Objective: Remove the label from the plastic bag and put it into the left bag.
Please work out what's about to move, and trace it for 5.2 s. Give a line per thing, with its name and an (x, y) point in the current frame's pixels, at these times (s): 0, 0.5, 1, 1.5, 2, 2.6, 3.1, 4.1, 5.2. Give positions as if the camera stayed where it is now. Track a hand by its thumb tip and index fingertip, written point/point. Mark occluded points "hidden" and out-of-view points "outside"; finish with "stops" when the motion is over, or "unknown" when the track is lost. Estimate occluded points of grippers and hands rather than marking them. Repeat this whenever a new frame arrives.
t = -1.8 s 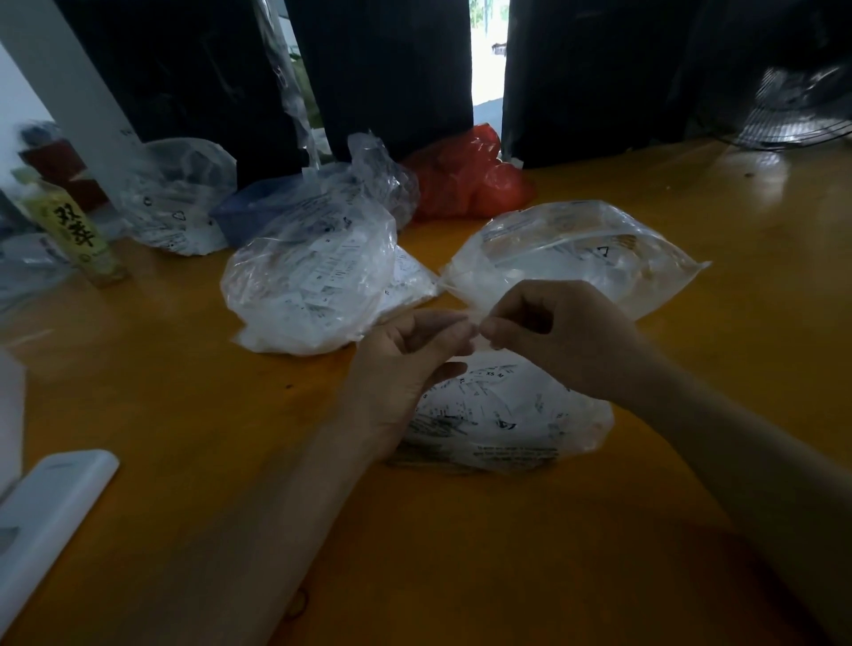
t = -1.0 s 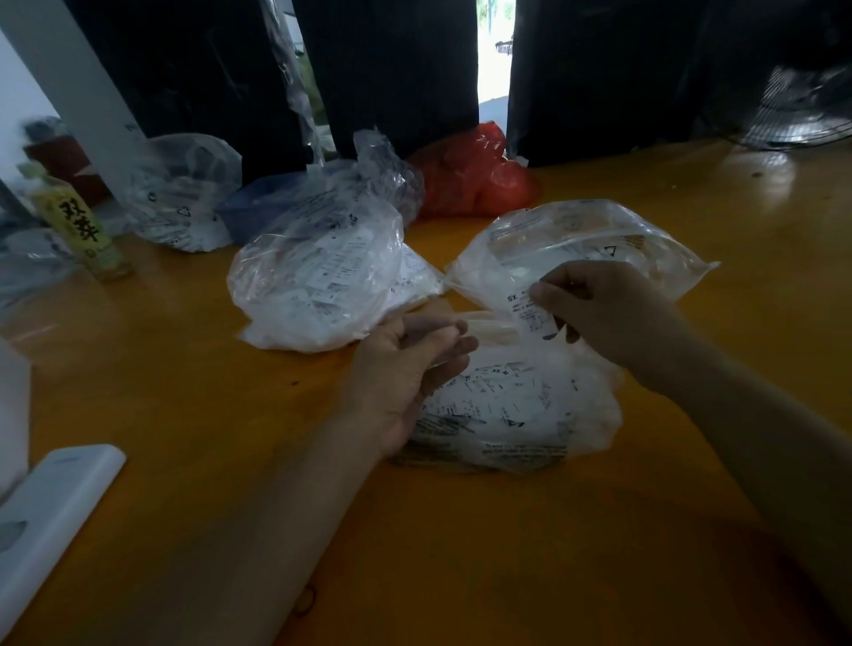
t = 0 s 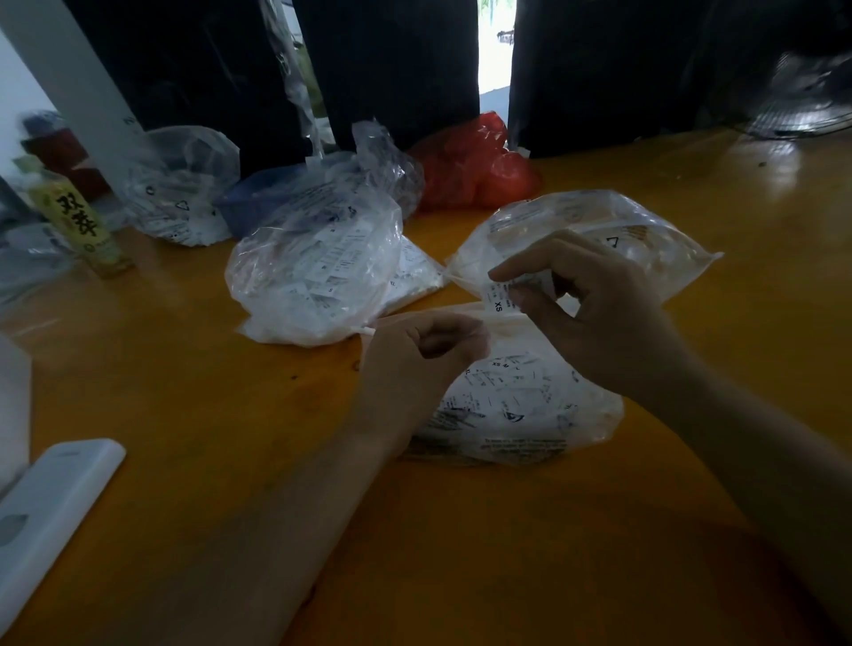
small clear plastic pouch: (469, 342) (479, 347) (480, 349) (472, 339) (452, 291) hidden hidden hidden hidden
white printed label: (515, 292) (506, 309) (502, 330) (474, 335) (452, 293) hidden hidden hidden hidden
small clear plastic pouch: hidden hidden hidden hidden hidden hidden hidden (476, 323) (447, 326)
left hand: (483, 341)/(479, 325) (492, 345)/(481, 341) (487, 342)/(485, 335) (475, 324)/(480, 319) (433, 305)/(435, 268) (340, 266)/(348, 277) (354, 268)/(363, 255) (468, 310)/(473, 312) (462, 314)/(453, 305)
right hand: (515, 287)/(497, 271) (507, 299)/(486, 286) (508, 319)/(482, 301) (493, 313)/(493, 308) (520, 280)/(511, 275) (564, 270)/(559, 273) (570, 281)/(567, 279) (495, 305)/(498, 317) (497, 356)/(489, 345)

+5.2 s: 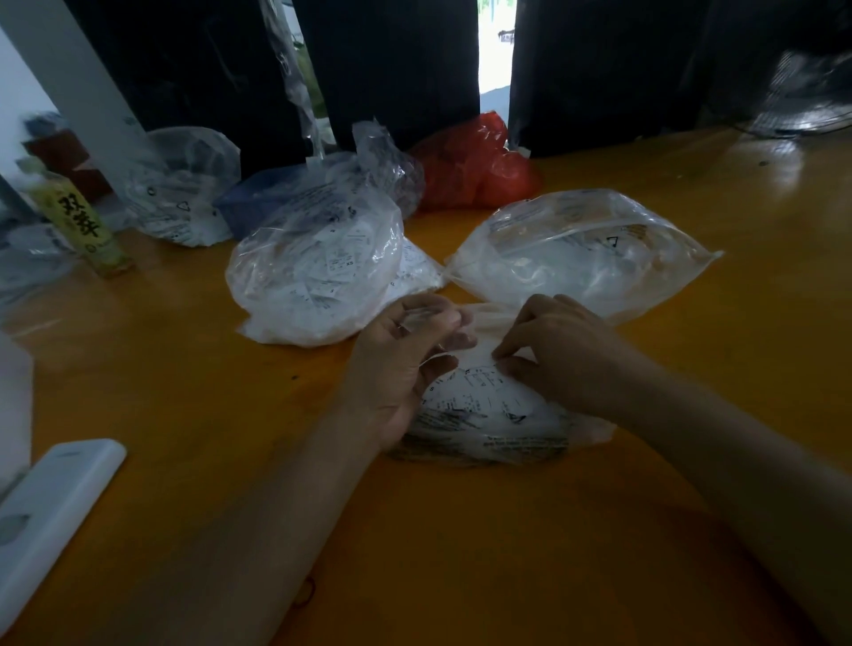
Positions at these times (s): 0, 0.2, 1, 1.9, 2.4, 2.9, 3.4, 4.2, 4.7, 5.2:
small clear plastic pouch: (446, 326) (435, 316) (455, 333) (455, 323) (457, 321) (461, 325) (459, 332) (466, 338) (464, 336) (392, 264)
white printed label: hidden hidden (514, 304) (522, 290) (524, 275) (511, 290) (510, 295) (497, 313) (465, 335) (392, 264)
left hand: (461, 315)/(452, 306) (457, 304)/(447, 306) (466, 328)/(469, 311) (460, 324)/(460, 306) (459, 315)/(466, 303) (466, 315)/(472, 303) (464, 317)/(472, 313) (470, 321)/(480, 313) (464, 315)/(472, 308) (387, 275)/(373, 225)
right hand: (497, 356)/(489, 345) (495, 356)/(491, 345) (518, 283)/(517, 318) (530, 283)/(521, 261) (527, 269)/(525, 256) (519, 282)/(512, 271) (518, 284)/(511, 276) (502, 310)/(516, 283) (489, 321)/(494, 313) (546, 257)/(542, 263)

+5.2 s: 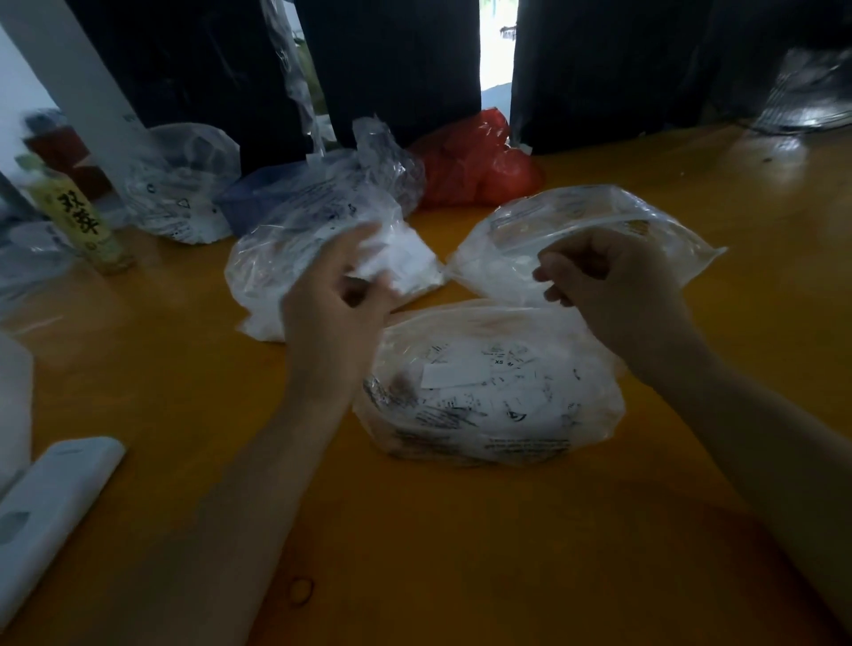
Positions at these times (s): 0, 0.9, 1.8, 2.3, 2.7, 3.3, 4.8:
small clear plastic pouch: hidden hidden (479, 282) (466, 319) (464, 335) (443, 323) (430, 307)
left hand: (386, 272)/(373, 222) (357, 240)/(356, 223) (476, 267)/(460, 266) (467, 316)/(458, 293) (461, 327)/(457, 306) (448, 322)/(444, 299) (422, 304)/(431, 298)
right hand: (548, 254)/(543, 261) (553, 282)/(551, 271) (506, 284)/(509, 293) (523, 265)/(527, 288) (555, 250)/(607, 278) (571, 252)/(592, 253) (519, 282)/(503, 291)

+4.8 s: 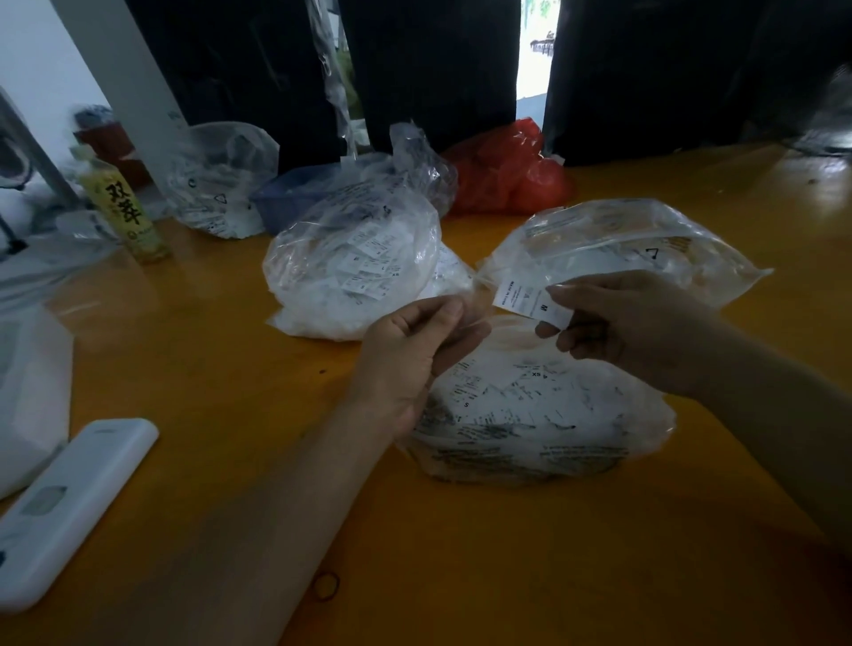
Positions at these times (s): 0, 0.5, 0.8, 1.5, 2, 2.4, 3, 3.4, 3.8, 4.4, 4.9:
small clear plastic pouch: (465, 310) (475, 322) (477, 326) (465, 314) (479, 329) (483, 332) (483, 336) (482, 334) (483, 334) (487, 342) (490, 341)
white printed label: hidden hidden hidden (465, 383) (534, 282) (526, 289) (523, 301) (526, 291) (525, 290) (514, 321) (498, 332)
left hand: (457, 307)/(465, 302) (474, 320)/(481, 309) (475, 324)/(483, 313) (457, 311)/(467, 304) (479, 326)/(484, 310) (492, 327)/(494, 314) (479, 318)/(486, 315) (481, 328)/(484, 314) (485, 331)/(487, 316) (486, 326)/(488, 311) (485, 323)/(490, 310)
right hand: (556, 291)/(538, 299) (549, 297)/(540, 302) (562, 291)/(578, 299) (470, 392)/(469, 362) (549, 275)/(545, 271) (543, 289)/(543, 282) (539, 297)/(540, 289) (540, 291)/(543, 286) (540, 290)/(543, 284) (529, 309)/(527, 300) (514, 317)/(513, 297)

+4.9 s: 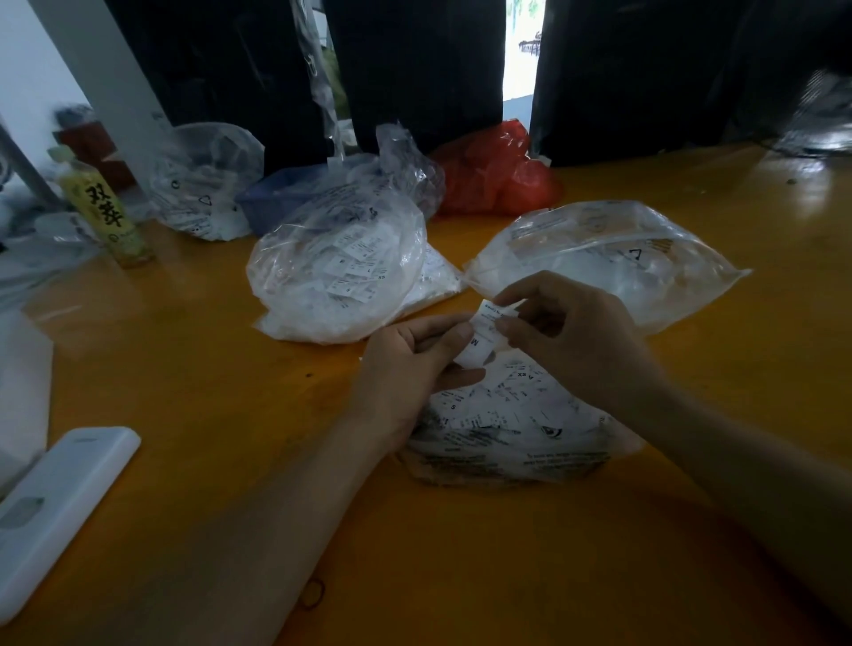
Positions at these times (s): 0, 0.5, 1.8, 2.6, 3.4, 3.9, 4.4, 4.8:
small clear plastic pouch: hidden hidden hidden (478, 330) (456, 318) (452, 318) (456, 324) (459, 325)
white printed label: hidden hidden hidden hidden hidden (505, 312) (510, 281) (514, 281)
left hand: (470, 326)/(475, 312) (472, 323)/(476, 310) (368, 243)/(368, 219) (497, 320)/(495, 312) (459, 321)/(452, 309) (452, 315)/(459, 305) (460, 329)/(468, 310) (460, 332)/(469, 312)
right hand: (499, 319)/(498, 299) (496, 324)/(501, 308) (588, 286)/(587, 285) (497, 325)/(496, 340) (487, 387)/(479, 361) (538, 291)/(529, 295) (534, 274)/(537, 265) (538, 270)/(543, 262)

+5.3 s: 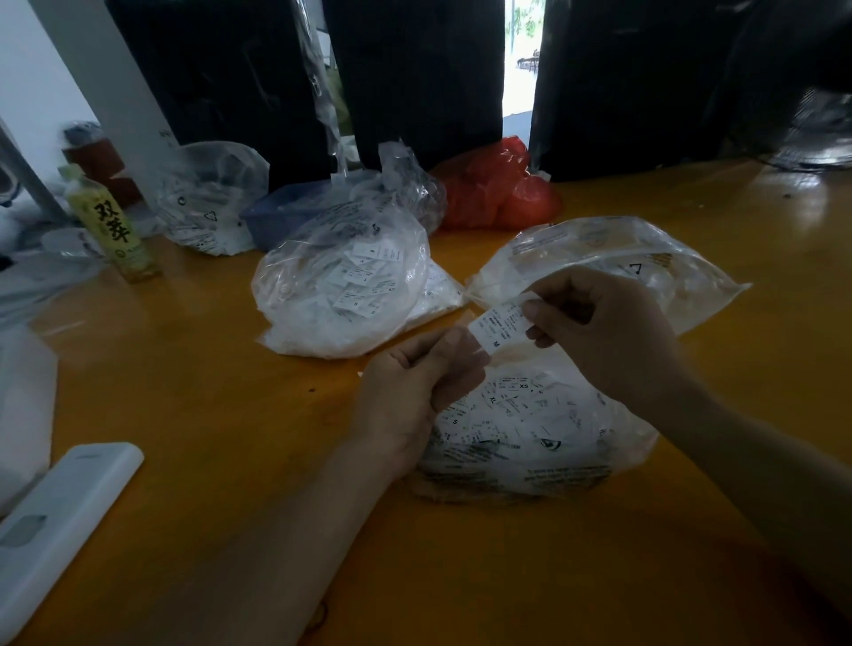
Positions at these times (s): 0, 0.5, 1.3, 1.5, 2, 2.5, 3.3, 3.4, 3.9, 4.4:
small clear plastic pouch: (461, 348) (466, 350) (355, 256) hidden hidden hidden hidden hidden hidden hidden
white printed label: (503, 322) (482, 349) (355, 256) hidden hidden hidden hidden hidden hidden hidden
small clear plastic pouch: hidden hidden hidden hidden hidden (529, 330) (501, 349) (496, 351) (460, 344) (453, 342)
left hand: (457, 333)/(468, 326) (466, 334)/(477, 328) (338, 256)/(345, 243) (371, 265)/(382, 260) (370, 258)/(375, 240) (529, 340)/(525, 333) (507, 341)/(497, 332) (501, 328)/(503, 339) (468, 346)/(464, 324) (458, 335)/(464, 326)
right hand: (527, 305)/(523, 299) (508, 326)/(508, 321) (594, 268)/(587, 265) (593, 299)/(592, 285) (610, 266)/(604, 268) (543, 293)/(508, 298) (524, 326)/(524, 328) (520, 327)/(522, 331) (516, 403)/(513, 388) (508, 376)/(510, 378)

